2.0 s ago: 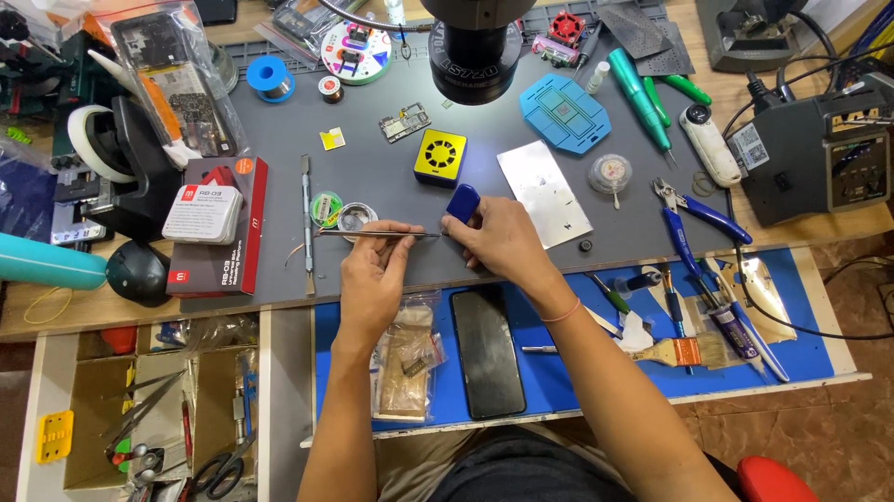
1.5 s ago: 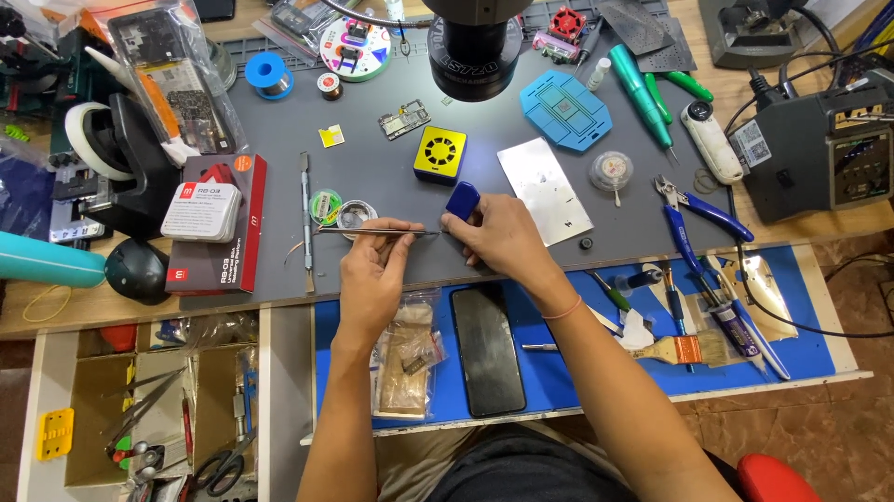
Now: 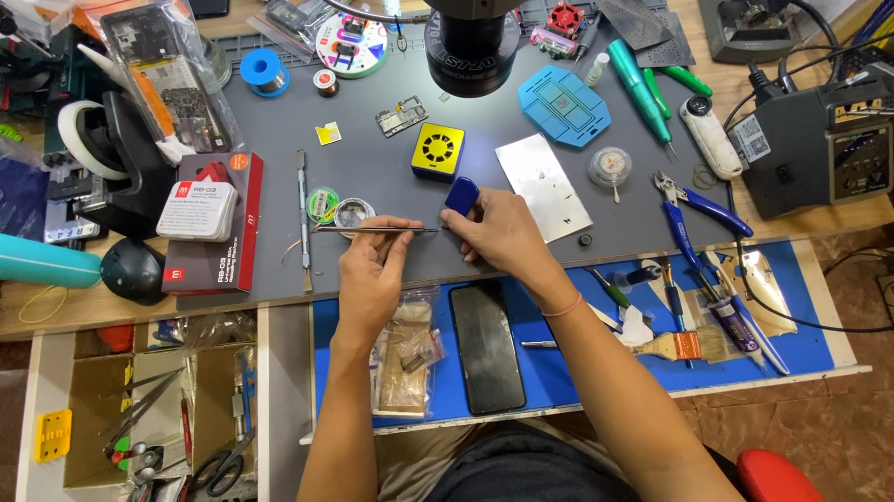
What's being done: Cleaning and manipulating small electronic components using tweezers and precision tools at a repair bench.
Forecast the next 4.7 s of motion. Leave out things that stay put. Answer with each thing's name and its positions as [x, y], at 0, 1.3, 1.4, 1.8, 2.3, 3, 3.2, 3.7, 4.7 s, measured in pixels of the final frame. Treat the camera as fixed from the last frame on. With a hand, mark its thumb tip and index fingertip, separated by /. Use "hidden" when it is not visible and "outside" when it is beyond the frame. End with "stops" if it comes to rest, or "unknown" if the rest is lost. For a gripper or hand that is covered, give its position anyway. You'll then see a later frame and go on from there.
black and brass precision knife: hidden [554, 328] [548, 317] [581, 330] [648, 290] [632, 288] [609, 305] [651, 294] [633, 275]
right hand: [445, 214]/[457, 229] [548, 311]/[561, 299] [549, 329]/[562, 306] [590, 318]/[566, 311] [640, 289]/[620, 263] [594, 305]/[645, 250] [594, 318]/[609, 263] [635, 287]/[617, 261] [603, 247]/[605, 237]

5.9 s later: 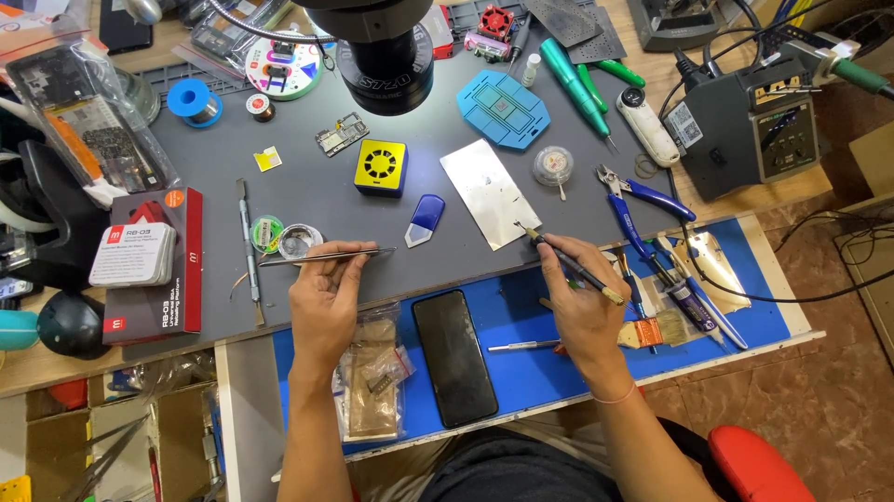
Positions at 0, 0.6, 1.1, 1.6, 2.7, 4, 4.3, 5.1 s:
black and brass precision knife: [573, 265] [582, 262] [471, 259] [454, 266] stops
right hand: [544, 246]/[546, 235] [545, 247]/[541, 241] [425, 251]/[425, 237] [414, 258]/[413, 248] stops

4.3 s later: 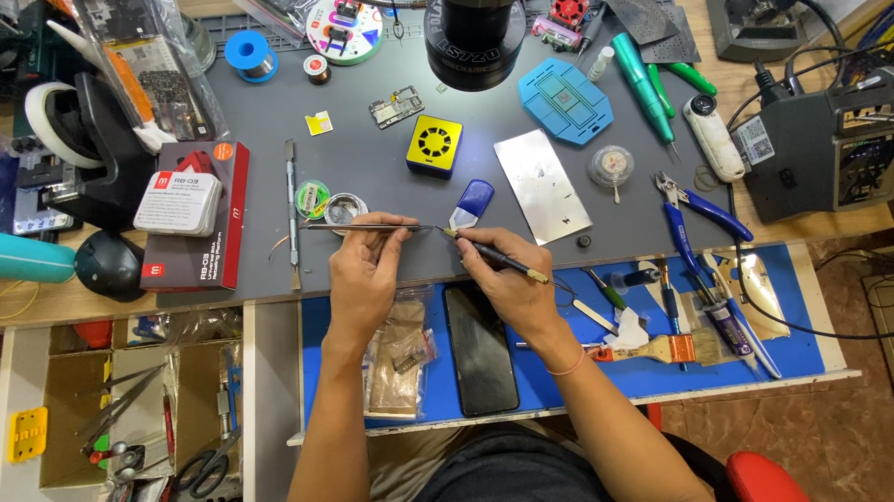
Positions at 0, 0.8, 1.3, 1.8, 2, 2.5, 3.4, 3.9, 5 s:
black and brass precision knife: [496, 255] [496, 255] [506, 252] [555, 292] [545, 301] [548, 308] stops
yellow and black cube UV lamp: [434, 145] [434, 145] [434, 145] [434, 145] [434, 145] [434, 145] [434, 145] [432, 149] [439, 174]
right hand: [460, 240]/[458, 231] [461, 241]/[459, 232] [469, 234]/[469, 222] [533, 311]/[560, 327] [536, 328]/[560, 339] [562, 300]/[562, 282] [482, 263]/[473, 260] [428, 176]/[424, 111] [419, 199]/[426, 144]

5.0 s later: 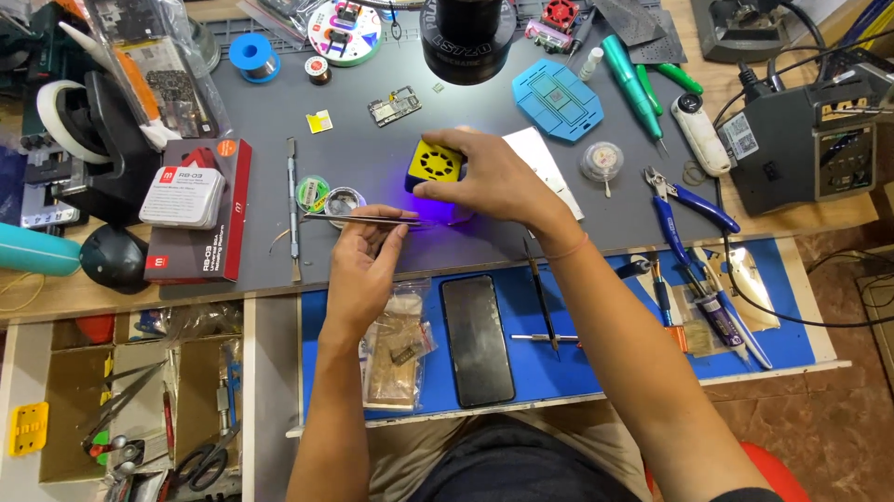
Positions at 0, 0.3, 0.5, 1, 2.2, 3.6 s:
metal tweezers: [366, 219] [362, 219] [362, 219] [363, 217] [363, 217] [401, 232]
yellow and black cube UV lamp: [436, 166] [433, 184] [431, 182] [436, 187] [440, 203] [439, 176]
left hand: [401, 230]/[400, 215] [396, 231]/[395, 214] [395, 231]/[395, 214] [396, 228]/[391, 210] [399, 225]/[391, 212] [427, 227]/[425, 215]
right hand: [417, 190]/[423, 138] [412, 186]/[416, 164] [409, 203]/[415, 160] [415, 196]/[419, 168] [426, 231]/[420, 181] [458, 247]/[432, 239]

